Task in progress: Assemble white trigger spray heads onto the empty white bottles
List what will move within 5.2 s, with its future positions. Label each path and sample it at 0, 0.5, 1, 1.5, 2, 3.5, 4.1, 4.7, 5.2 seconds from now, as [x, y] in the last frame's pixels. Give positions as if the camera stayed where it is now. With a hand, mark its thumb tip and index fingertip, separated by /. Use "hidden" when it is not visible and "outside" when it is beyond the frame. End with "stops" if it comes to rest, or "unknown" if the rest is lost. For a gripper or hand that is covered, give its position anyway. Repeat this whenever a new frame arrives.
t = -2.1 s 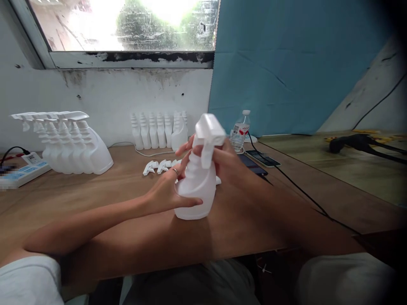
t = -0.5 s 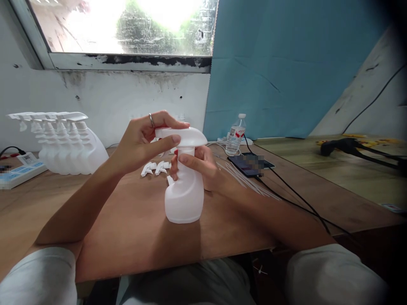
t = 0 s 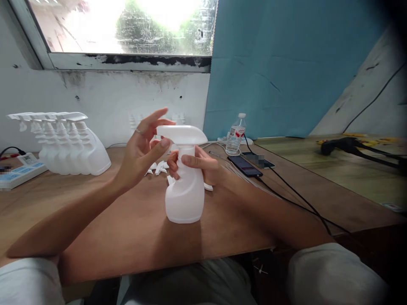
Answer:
white plastic bottle: [185, 194] [187, 196] [119, 161] [111, 152] stops
white trigger spray head: [185, 136] [186, 138] [103, 121] [97, 116] stops
white trigger spray head: hidden hidden [175, 183] [175, 183] [175, 183] [186, 197] stops
left hand: [170, 139]/[170, 119] [178, 216]/[180, 197] [119, 177]/[106, 180] [116, 167]/[101, 173] [136, 175]/[126, 181] [185, 201]/[186, 192] [183, 201]/[183, 197] [184, 203]/[188, 195] [185, 204]/[191, 191]
right hand: [182, 158]/[177, 164] [174, 165]/[173, 168] [203, 159]/[197, 147] [218, 159]/[214, 156] [219, 172]/[216, 173] [192, 192]/[188, 195] [193, 192]/[188, 195] [242, 185]/[249, 185] [217, 155]/[220, 155]

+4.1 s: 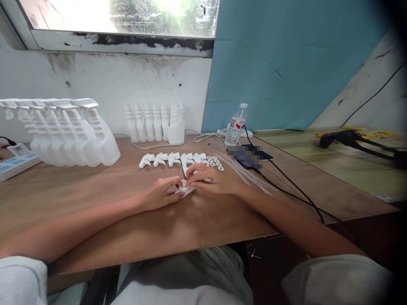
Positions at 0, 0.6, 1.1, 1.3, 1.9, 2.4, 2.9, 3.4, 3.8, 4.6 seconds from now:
thin white dip tube: hidden hidden [232, 126] [233, 126] [191, 145] [206, 139] [195, 150] [192, 146] [202, 137] [195, 140]
left hand: [182, 193]/[182, 189] [183, 194]/[187, 187] [184, 196]/[189, 183] [185, 196]/[190, 185] [186, 198]/[192, 190] [186, 197]/[191, 188] stops
right hand: [192, 183]/[187, 187] [241, 177]/[248, 177] [217, 146]/[221, 146] [206, 154]/[206, 154] [189, 183]/[190, 184] [188, 184]/[192, 189] [187, 181]/[191, 184] [189, 180]/[194, 183] [188, 179]/[192, 183] [185, 180]/[192, 182]

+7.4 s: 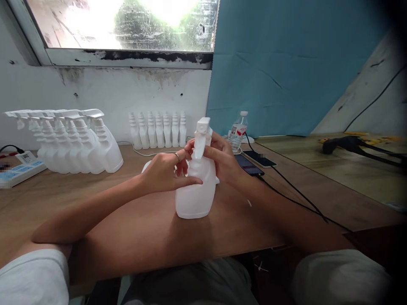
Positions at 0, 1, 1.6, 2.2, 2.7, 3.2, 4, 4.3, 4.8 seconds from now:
white plastic bottle: [196, 188] [181, 192] [180, 194] [182, 195] [182, 194] [182, 191] [167, 191] [132, 153] [118, 150]
white trigger spray head: [203, 133] [198, 131] [196, 133] [193, 134] [194, 133] [193, 133] [181, 124] [116, 106] [104, 113]
left hand: [200, 184]/[190, 167] [200, 129]/[197, 125] [196, 133]/[187, 129] [194, 135]/[185, 131] [191, 133]/[183, 133] [190, 134]/[183, 131] [166, 197]/[168, 178] [133, 162]/[124, 155] [123, 156]/[111, 151]
right hand: [197, 147]/[196, 142] [202, 146]/[191, 142] [190, 150]/[188, 147] [189, 151]/[188, 144] [189, 149]/[185, 150] [189, 158]/[179, 159] [179, 134]/[159, 137] [192, 144]/[185, 134] [217, 156]/[217, 160]

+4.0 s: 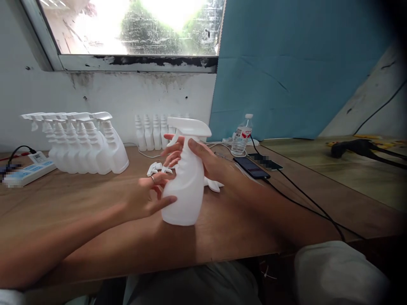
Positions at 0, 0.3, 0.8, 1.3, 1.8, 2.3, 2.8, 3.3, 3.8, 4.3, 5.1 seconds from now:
white plastic bottle: [184, 191] [141, 155] [126, 152] [130, 153] stops
white trigger spray head: [191, 128] [126, 110] [113, 116] stops
white trigger spray head: hidden [198, 183] [198, 183] [198, 183] [198, 183] [198, 183] [199, 184] [197, 185] [199, 190] [200, 193] [198, 195]
left hand: [173, 198]/[175, 180] [140, 163]/[131, 157] [130, 158]/[118, 153] [139, 163]/[131, 161] [166, 187]/[163, 188] [171, 187]/[169, 189] [198, 191]/[202, 181] [201, 195]/[199, 184] [199, 194]/[200, 187] [199, 197]/[201, 185] [198, 197]/[198, 193]
right hand: [188, 137]/[168, 139] [199, 147]/[192, 137] [222, 158]/[222, 162] [229, 175]/[227, 178] [255, 161]/[259, 166] unknown

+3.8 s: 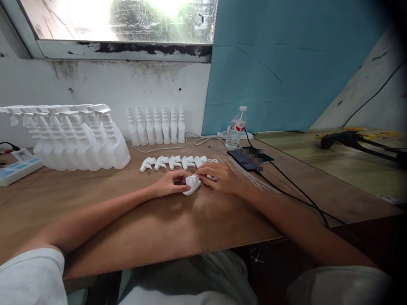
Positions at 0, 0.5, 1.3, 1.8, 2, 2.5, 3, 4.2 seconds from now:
thin white dip tube: hidden hidden hidden hidden hidden [243, 176] [220, 135] [197, 149]
left hand: [192, 188]/[193, 180] [192, 190]/[194, 179] [190, 191]/[191, 186] [190, 191]/[190, 188] [190, 191]/[190, 184] [191, 191]/[194, 185] stops
right hand: [201, 175]/[196, 177] [203, 181]/[194, 185] [202, 182]/[194, 189] [232, 163]/[234, 166] [228, 172]/[237, 175] [228, 161]/[233, 165] [205, 161]/[206, 158] [190, 178]/[198, 181]

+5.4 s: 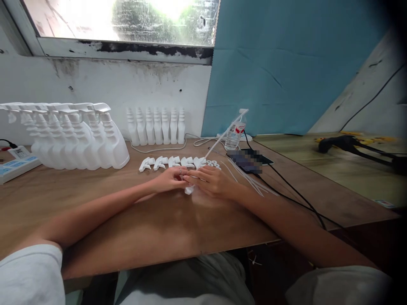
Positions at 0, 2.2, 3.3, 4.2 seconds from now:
white plastic bottle: [132, 128] [175, 144] [187, 173] [185, 175]
white trigger spray head: [189, 188] [374, 32] [189, 119] [190, 122]
thin white dip tube: [221, 138] [253, 87] hidden hidden
left hand: [192, 184]/[190, 184] [169, 158]/[181, 151] [182, 115]/[184, 107] [185, 120]/[187, 115]
right hand: [198, 183]/[184, 181] [394, 3]/[344, 23] [184, 136]/[183, 136] [184, 135]/[180, 139]

